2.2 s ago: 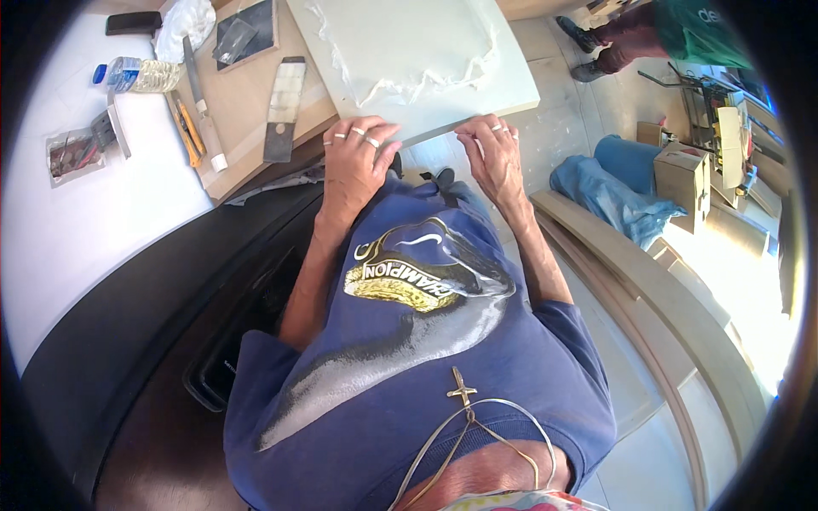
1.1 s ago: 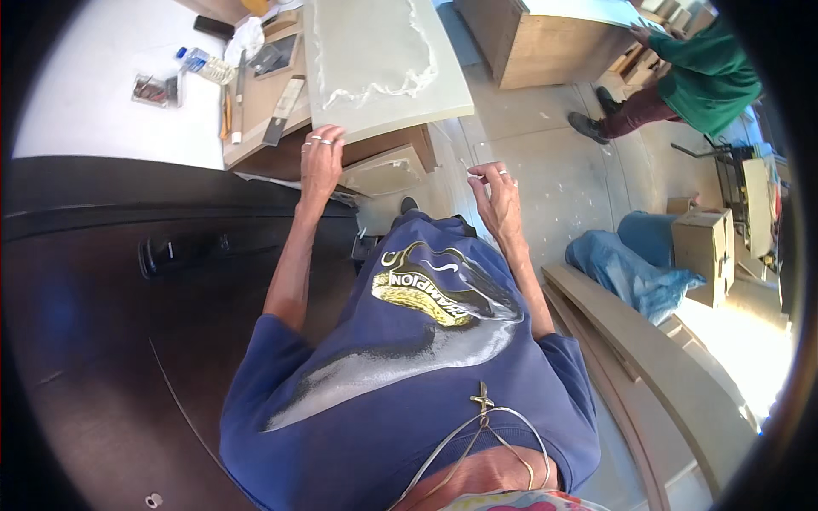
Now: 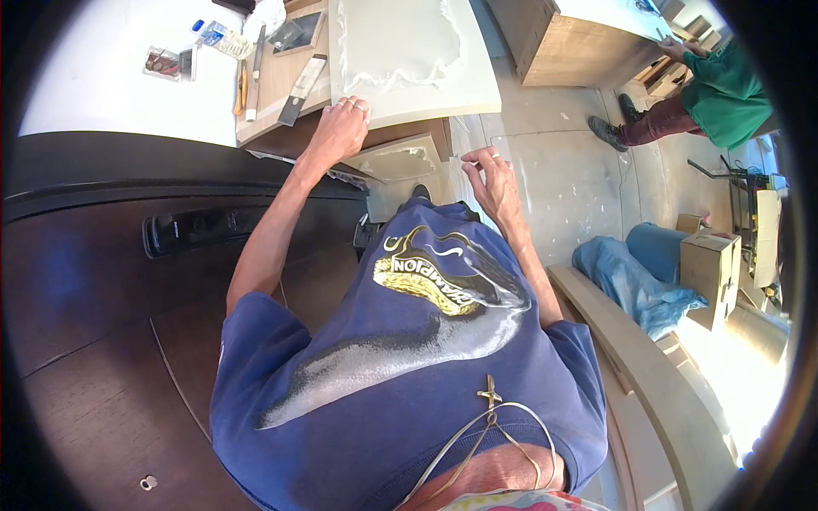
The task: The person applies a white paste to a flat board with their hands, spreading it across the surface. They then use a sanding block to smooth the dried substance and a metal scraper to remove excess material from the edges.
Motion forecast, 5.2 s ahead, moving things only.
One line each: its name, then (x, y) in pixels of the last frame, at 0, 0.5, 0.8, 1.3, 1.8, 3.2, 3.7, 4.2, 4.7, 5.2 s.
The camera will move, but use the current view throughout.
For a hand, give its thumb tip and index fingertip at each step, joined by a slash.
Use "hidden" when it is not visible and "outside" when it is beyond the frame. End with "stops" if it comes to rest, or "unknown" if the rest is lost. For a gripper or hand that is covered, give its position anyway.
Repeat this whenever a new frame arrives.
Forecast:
left hand: (364, 120)/(361, 117) (355, 109)/(354, 110) (365, 122)/(361, 120) (372, 126)/(370, 121) (380, 128)/(378, 121) (488, 115)/(486, 112) (493, 112)/(486, 105) (479, 114)/(471, 113) (473, 129)/(465, 122) (481, 122)/(471, 116)
right hand: (467, 167)/(468, 161) (465, 167)/(466, 161) (465, 169)/(466, 164) (479, 121)/(478, 101) (487, 114)/(488, 109) (520, 119)/(518, 115) (512, 121)/(515, 109) (502, 118)/(501, 116) (535, 113)/(534, 113) (501, 124)/(502, 118)

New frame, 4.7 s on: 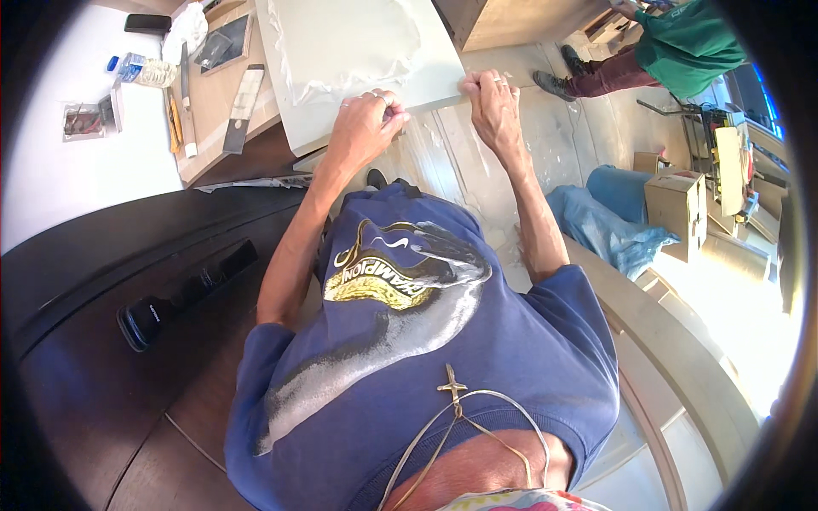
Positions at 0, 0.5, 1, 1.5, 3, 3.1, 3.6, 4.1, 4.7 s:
left hand: (405, 116)/(396, 111) (412, 107)/(400, 104) (378, 112)/(366, 115) (389, 116)/(374, 118) (362, 159)/(358, 157) (351, 164)/(352, 156) (322, 139)/(322, 129) (314, 138)/(311, 131) (303, 139)/(294, 128)
right hand: (465, 87)/(465, 86) (433, 105)/(433, 99) (448, 94)/(450, 92) (417, 106)/(416, 103) (454, 123)/(461, 125) (446, 127)/(454, 124) (386, 125)/(389, 113) (343, 136)/(338, 129) (346, 136)/(341, 118)

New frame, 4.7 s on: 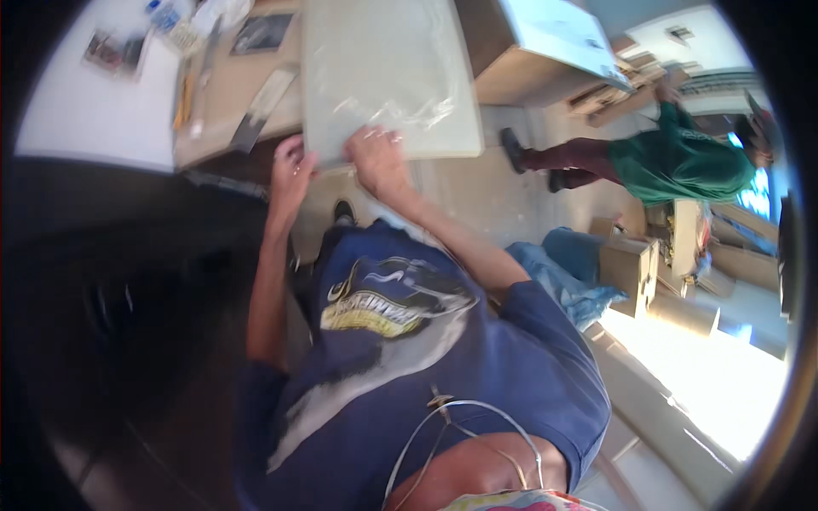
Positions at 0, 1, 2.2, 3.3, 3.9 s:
pale flat board with white paste: (383, 66) (395, 78) (398, 63) (442, 56) (442, 56)
dark gray sanding block: (262, 33) (262, 33) (262, 33) (262, 33) (302, 21)
left hand: (314, 151)/(303, 138) (336, 155)/(328, 144) (377, 106)/(379, 78) (514, 144)/(518, 133) (504, 163)/(513, 146)
right hand: (355, 159)/(354, 141) (488, 129)/(494, 121) (487, 133)/(490, 131) (339, 48)/(345, 25) (275, 67)/(279, 20)

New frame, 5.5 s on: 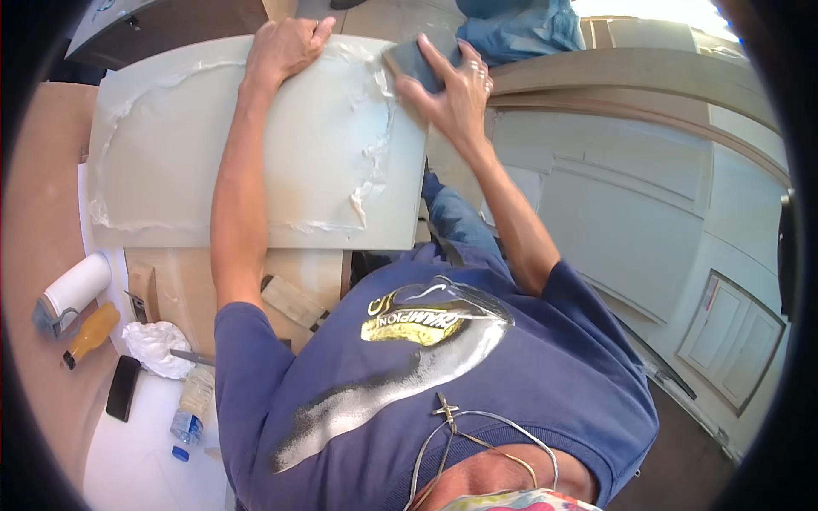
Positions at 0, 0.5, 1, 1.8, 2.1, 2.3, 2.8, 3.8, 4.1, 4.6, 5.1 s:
pale flat board with white paste: (253, 141) (253, 144) (253, 142) (252, 147) (245, 149) (257, 142) (250, 139) (243, 144) (233, 148) (231, 143) (245, 144)
dark gray sanding block: (422, 66) (429, 139) (423, 81) (423, 146) (410, 196) (419, 113) (423, 111) (429, 83) (424, 121) (423, 58) (454, 4)
left hand: (333, 22)/(304, 48) (334, 20)/(306, 46) (327, 23)/(306, 41) (340, 16)/(320, 32) (319, 19)/(296, 38) (333, 22)/(307, 40) (327, 20)/(303, 42) (333, 24)/(310, 46) (331, 25)/(312, 47) (334, 26)/(313, 50) (330, 22)/(307, 42)
right hand: (402, 89)/(423, 43) (408, 169)/(426, 120) (405, 104)/(427, 57) (404, 175)/(419, 123) (395, 227)/(401, 179) (400, 135)/(421, 87) (399, 138)/(421, 91) (407, 109)/(431, 65) (403, 137)/(425, 88) (400, 77)/(427, 38) (439, 14)/outside

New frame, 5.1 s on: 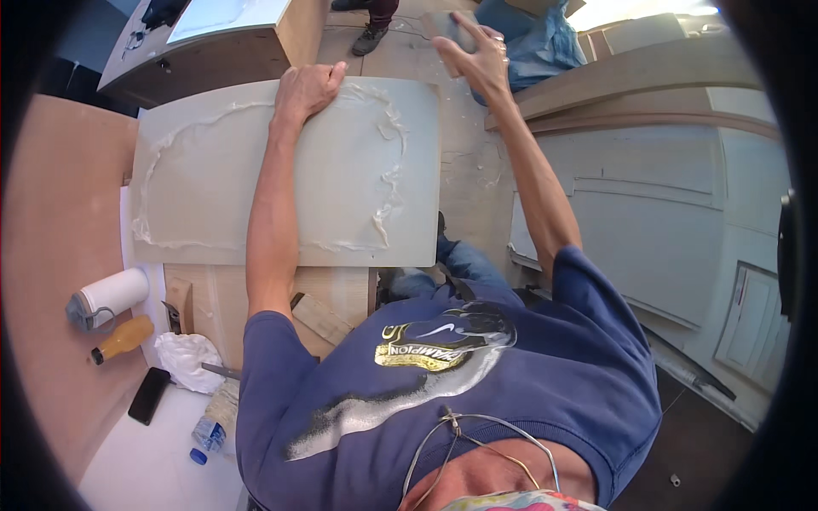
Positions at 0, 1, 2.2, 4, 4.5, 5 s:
pale flat board with white paste: (279, 176) (278, 167) (268, 166) (283, 168) (274, 146) (273, 89)
dark gray sanding block: (450, 36) (293, 364) stops
left hand: (345, 64)/(327, 84) (350, 64)/(341, 82) (325, 57)/(320, 68) (151, 191)/(135, 195) (144, 201)/(134, 215) (157, 196)/(156, 223)
right hand: (437, 46)/(453, 16) (361, 329)/(347, 327) (423, 138)/(403, 135) (428, 130)/(411, 132) (412, 70)/(396, 81) outside

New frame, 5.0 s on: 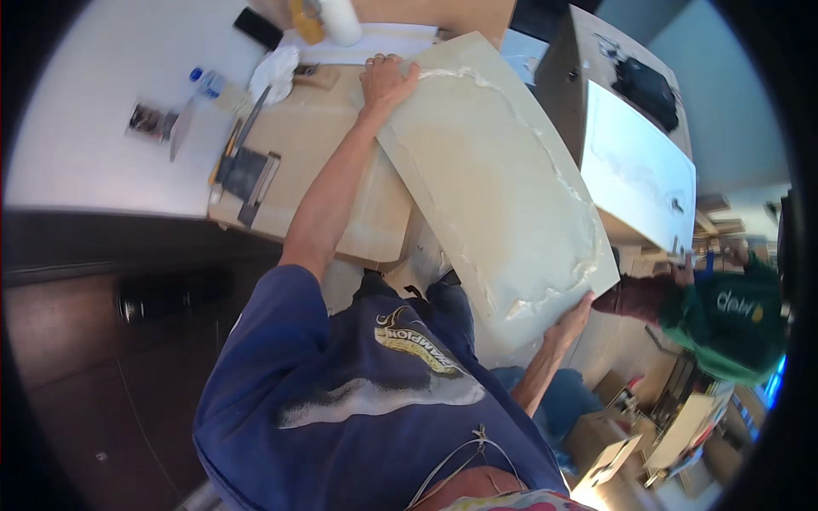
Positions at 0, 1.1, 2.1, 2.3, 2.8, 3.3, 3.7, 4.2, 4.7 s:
pale flat board with white paste: (492, 185) (434, 206) (432, 199) (437, 198) (416, 196) (393, 188) (392, 183) (373, 180) (387, 177)
dark gray sanding block: (245, 172) (243, 172) (233, 143) (243, 95) (305, 53) (319, 55) (316, 58) (304, 50) (304, 50)
left hand: (416, 67)/(397, 61) (281, 182)/(256, 169) (235, 159)/(224, 149) (243, 109)/(231, 98) (293, 68)/(294, 49) (307, 73)/(314, 50) (304, 76)/(304, 52) (233, 134)/(228, 122) (233, 121)/(230, 118)
right hand: (593, 294)/(582, 281) (588, 198)/(576, 197) (584, 194)/(576, 195) (585, 195)/(576, 197) (570, 189)/(558, 190) (537, 168)/(523, 172) (522, 165)/(508, 169) (524, 165)/(508, 165) (520, 138)/(524, 135)

